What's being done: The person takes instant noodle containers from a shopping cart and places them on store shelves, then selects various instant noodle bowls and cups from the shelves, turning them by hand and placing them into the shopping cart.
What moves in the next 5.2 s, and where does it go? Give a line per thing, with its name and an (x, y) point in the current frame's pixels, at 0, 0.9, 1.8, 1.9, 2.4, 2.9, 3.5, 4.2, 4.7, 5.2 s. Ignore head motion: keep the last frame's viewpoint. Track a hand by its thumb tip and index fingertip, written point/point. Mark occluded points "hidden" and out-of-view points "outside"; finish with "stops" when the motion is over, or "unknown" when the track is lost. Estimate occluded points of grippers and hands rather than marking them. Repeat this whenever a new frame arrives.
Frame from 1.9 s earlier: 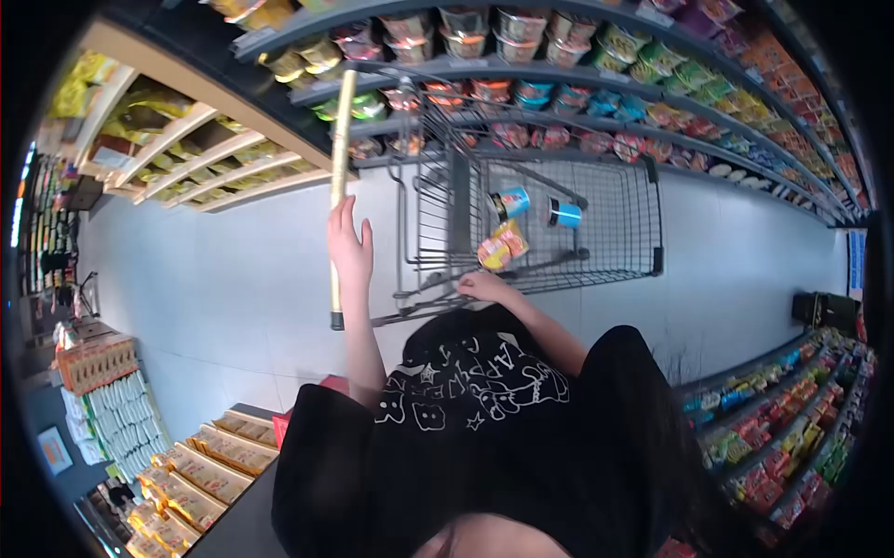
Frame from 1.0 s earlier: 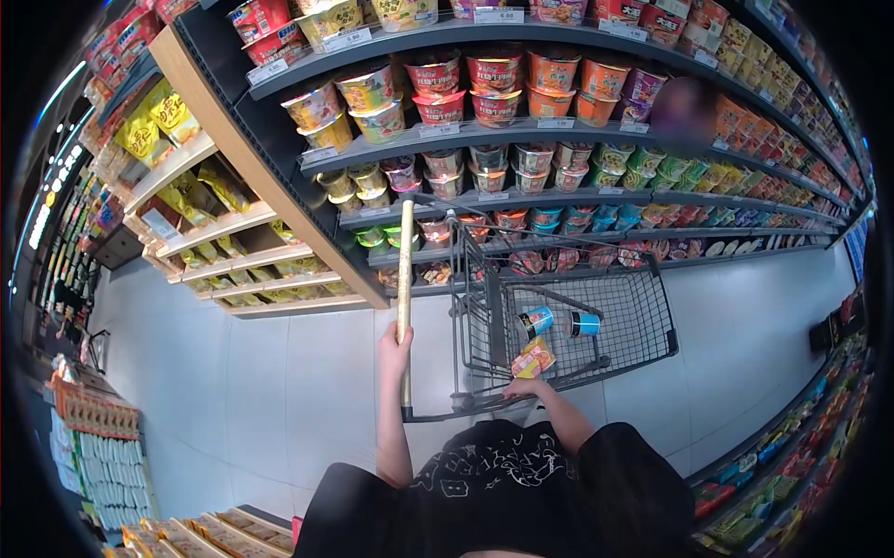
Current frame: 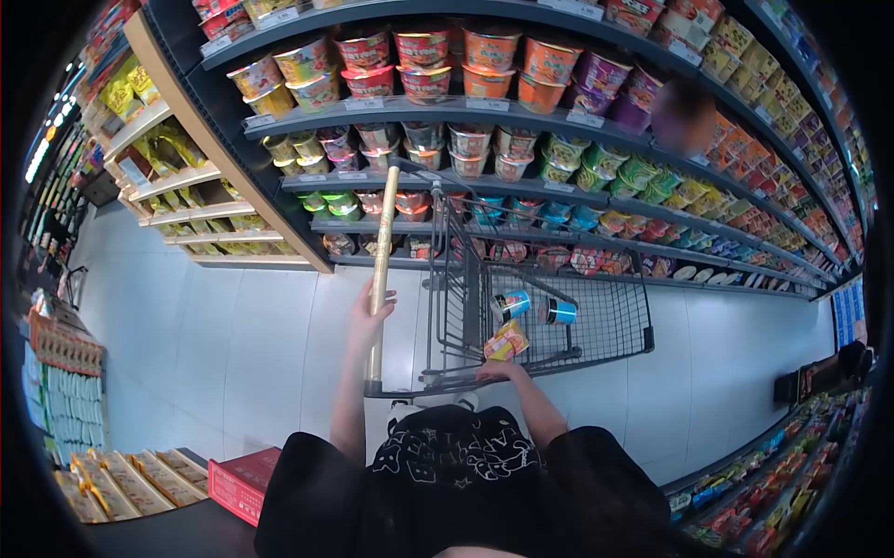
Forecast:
metal shopping cart with yellow handle: (528, 300) (612, 319) (691, 313) (696, 312) (718, 318) (729, 311) (742, 301) (764, 303) (779, 307) (791, 306)
left hand: (392, 308)/(377, 277) (583, 364)/(593, 345) (699, 295)/(700, 294) (701, 280)/(702, 278) (723, 296)/(722, 294) (739, 296)/(738, 291) (748, 292)/(747, 286) (776, 293)/(774, 291) (793, 303)/(790, 299) (808, 304)/(807, 302)
right hand: (474, 375)/(476, 382) (597, 356)/(599, 351) (696, 302)/(686, 310) (699, 306)/(692, 316) (728, 316)/(723, 318) (741, 308)/(734, 315) (735, 267)/(735, 257) (764, 271)/(764, 264) (782, 282)/(782, 275) (794, 285)/(791, 278)

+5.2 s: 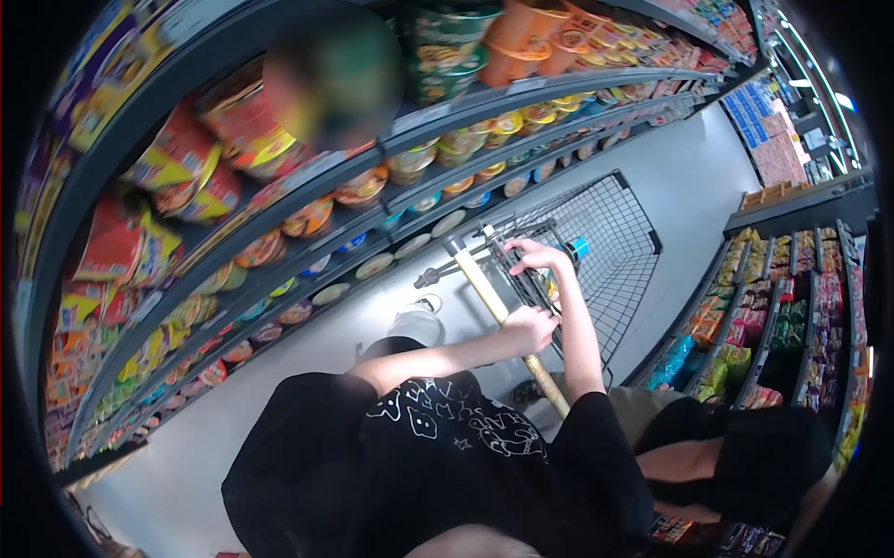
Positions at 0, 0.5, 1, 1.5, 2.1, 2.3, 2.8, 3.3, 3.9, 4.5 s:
metal shopping cart with yellow handle: (570, 262) (625, 215) (657, 191) (645, 181) stops
blue instant noodle cup: (350, 362) (350, 362) (350, 362) (350, 362) (630, 185) (664, 165) (708, 161) (706, 151) (624, 115) (584, 95)
blue instant noodle cup: (577, 250) (577, 250) (577, 250) (577, 250) (577, 250) (577, 250) (654, 167) (641, 179) (690, 132) (620, 92)
left hand: (551, 336)/(551, 326) (626, 263)/(622, 258) (671, 224)/(664, 227) (702, 174)/(697, 169) (696, 186)/(694, 173) (695, 163)/(693, 143) (717, 159)/(713, 143) (713, 150)/(710, 130) (658, 121)/(636, 92) (613, 91)/(598, 78)
right hand: (509, 272)/(501, 251) (578, 203)/(576, 198) (662, 165)/(653, 159) (643, 206)/(647, 187) (637, 184)/(638, 172) (688, 156)/(669, 150) (655, 168)/(664, 162) (641, 178)/(648, 171) (695, 132)/(689, 131) (629, 84)/(621, 86)

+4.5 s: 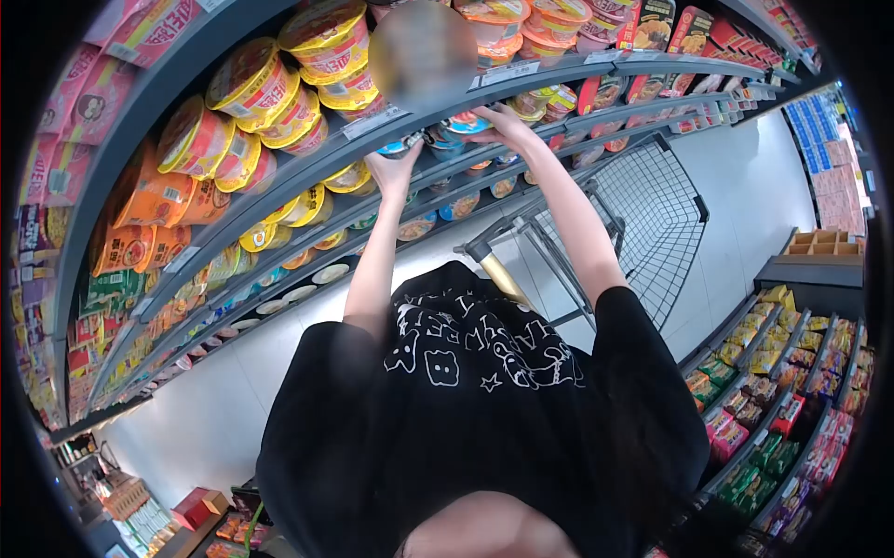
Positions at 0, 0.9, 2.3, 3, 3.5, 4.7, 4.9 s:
metal shopping cart with yellow handle: (612, 234) (612, 234) (580, 283) (588, 254) (552, 267) stops
yellow instant noodle cup: (586, 276) (586, 276) (586, 276) (586, 276) (586, 276) (523, 123) (512, 122)
pink and yellow instant noodle cup: (603, 286) (603, 286) (603, 286) (603, 286) (603, 286) (557, 300) (558, 299)
left hand: (417, 140)/(374, 128) (405, 145)/(379, 136) (496, 296)/(482, 275) (521, 282)/(519, 265) (613, 310)/(597, 304) (571, 309)/(554, 283) (571, 305)/(552, 281)
right hand: (474, 108)/(473, 111) (587, 255)/(589, 255) (539, 311)/(535, 313) (590, 302)/(579, 284) (593, 277)/(577, 253) (505, 118)/(517, 85) (496, 115)/(512, 78)

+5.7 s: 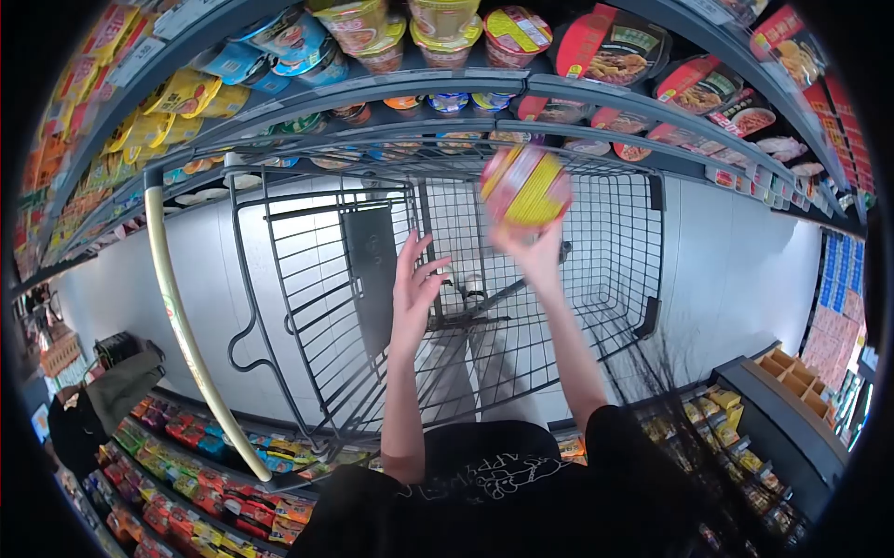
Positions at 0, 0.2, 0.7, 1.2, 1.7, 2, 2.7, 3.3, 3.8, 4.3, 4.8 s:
metal shopping cart with yellow handle: (461, 265) (461, 265) (461, 265) (463, 247) (472, 256) (495, 266) (614, 289) (684, 300) (724, 291) (767, 291) (772, 287)
pink and yellow instant noodle cup: (525, 188) (573, 32) (522, 15) (522, 15) (522, 15) (522, 15) (522, 15) (522, 15) hidden hidden hidden
left hand: (444, 277)/(414, 232) (470, 325)/(454, 292) (477, 357)/(463, 332) (351, 395)/(335, 381) (235, 372)/(218, 358) (267, 374)/(246, 360) (509, 407)/(552, 397) (693, 381)/(709, 368) (753, 387)/(760, 380) (781, 326)/(792, 310) (791, 325)/(803, 310)
right hand: (490, 234)/(545, 178) (534, 66)/(576, 42) (514, 81)/(565, 49) (509, 367)/(521, 363) (505, 382)/(508, 368) (544, 374)/(546, 368) (656, 382)/(669, 377) (671, 394)/(680, 385) (710, 367)/(712, 359) (775, 336)/(774, 339) (780, 332)/(778, 330)

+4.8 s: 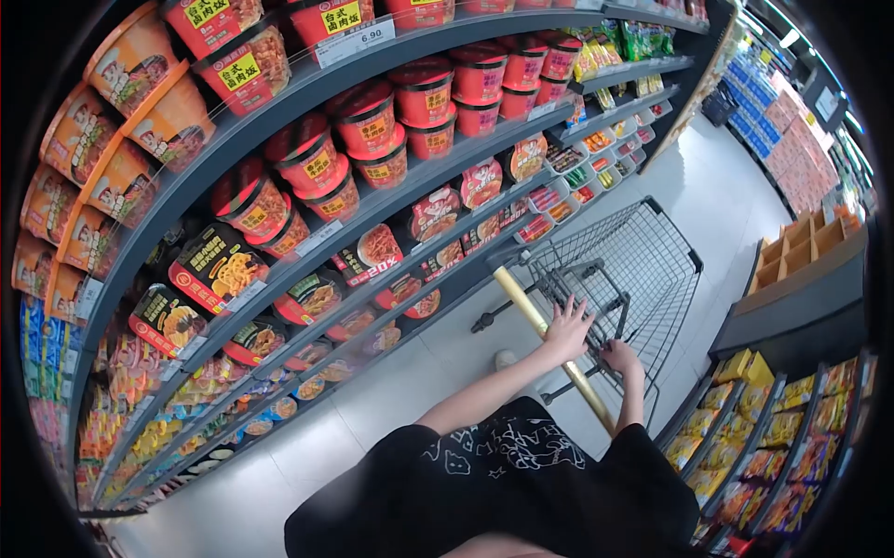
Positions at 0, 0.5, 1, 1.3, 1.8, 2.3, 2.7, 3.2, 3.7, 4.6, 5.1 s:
metal shopping cart with yellow handle: (603, 293) (634, 260) (647, 251) (649, 245) (652, 242) (651, 243) (652, 243) (654, 239) (655, 236) (662, 229) (665, 222)
red instant rice tub with black lid: hidden hidden hidden hidden outside outside outside outside outside (558, 83) (577, 202)
left hand: (582, 347)/(591, 313) (611, 312)/(615, 290) (618, 298)/(621, 282) (617, 297)/(619, 281) (618, 297)/(619, 281) (618, 297)/(620, 282) (619, 296)/(620, 282) (617, 297)/(618, 284) (620, 297)/(619, 285) (595, 239)/(594, 220) (562, 177)/(576, 180)
right hand: (601, 351)/(603, 349) (557, 272)/(550, 264) (556, 277)/(557, 237) (554, 275)/(556, 236) (559, 275)/(559, 236) (558, 279)/(558, 238) (559, 278)/(558, 240) (560, 277)/(559, 237) (556, 97)/(573, 59) (578, 106)/(600, 80) (582, 218)/(613, 189)

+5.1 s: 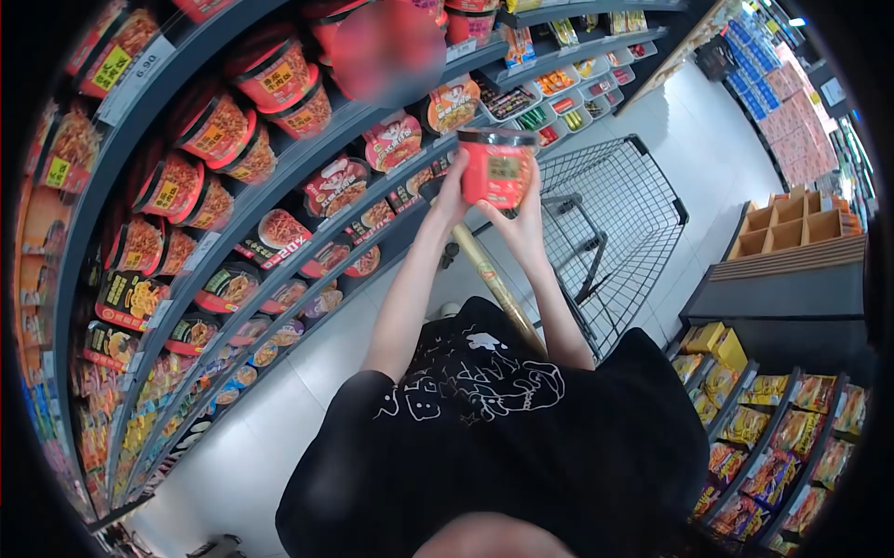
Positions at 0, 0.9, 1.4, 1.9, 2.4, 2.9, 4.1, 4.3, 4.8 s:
metal shopping cart with yellow handle: (587, 237) (587, 237) (587, 237) (587, 237) (587, 237) (587, 237) (566, 165) (567, 163) (584, 172)
red instant rice tub with black lid: (496, 169) (479, 173) (483, 178) (487, 195) (482, 194) (480, 187) (539, 211) (531, 213) (533, 188)
left hand: (457, 147)/(486, 145) (432, 157)/(466, 151) (438, 160)/(466, 153) (447, 164)/(483, 160) (438, 163)/(478, 160) (439, 162)/(479, 161) (513, 228)/(519, 223) (516, 225)/(523, 221) (531, 233)/(532, 234)
right hand: (480, 204)/(532, 160) (472, 212)/(518, 172) (480, 217)/(521, 174) (492, 224)/(536, 174) (495, 225)/(526, 178) (506, 222)/(521, 176) (524, 214)/(544, 193) (519, 229)/(526, 220) (525, 182)/(526, 177)

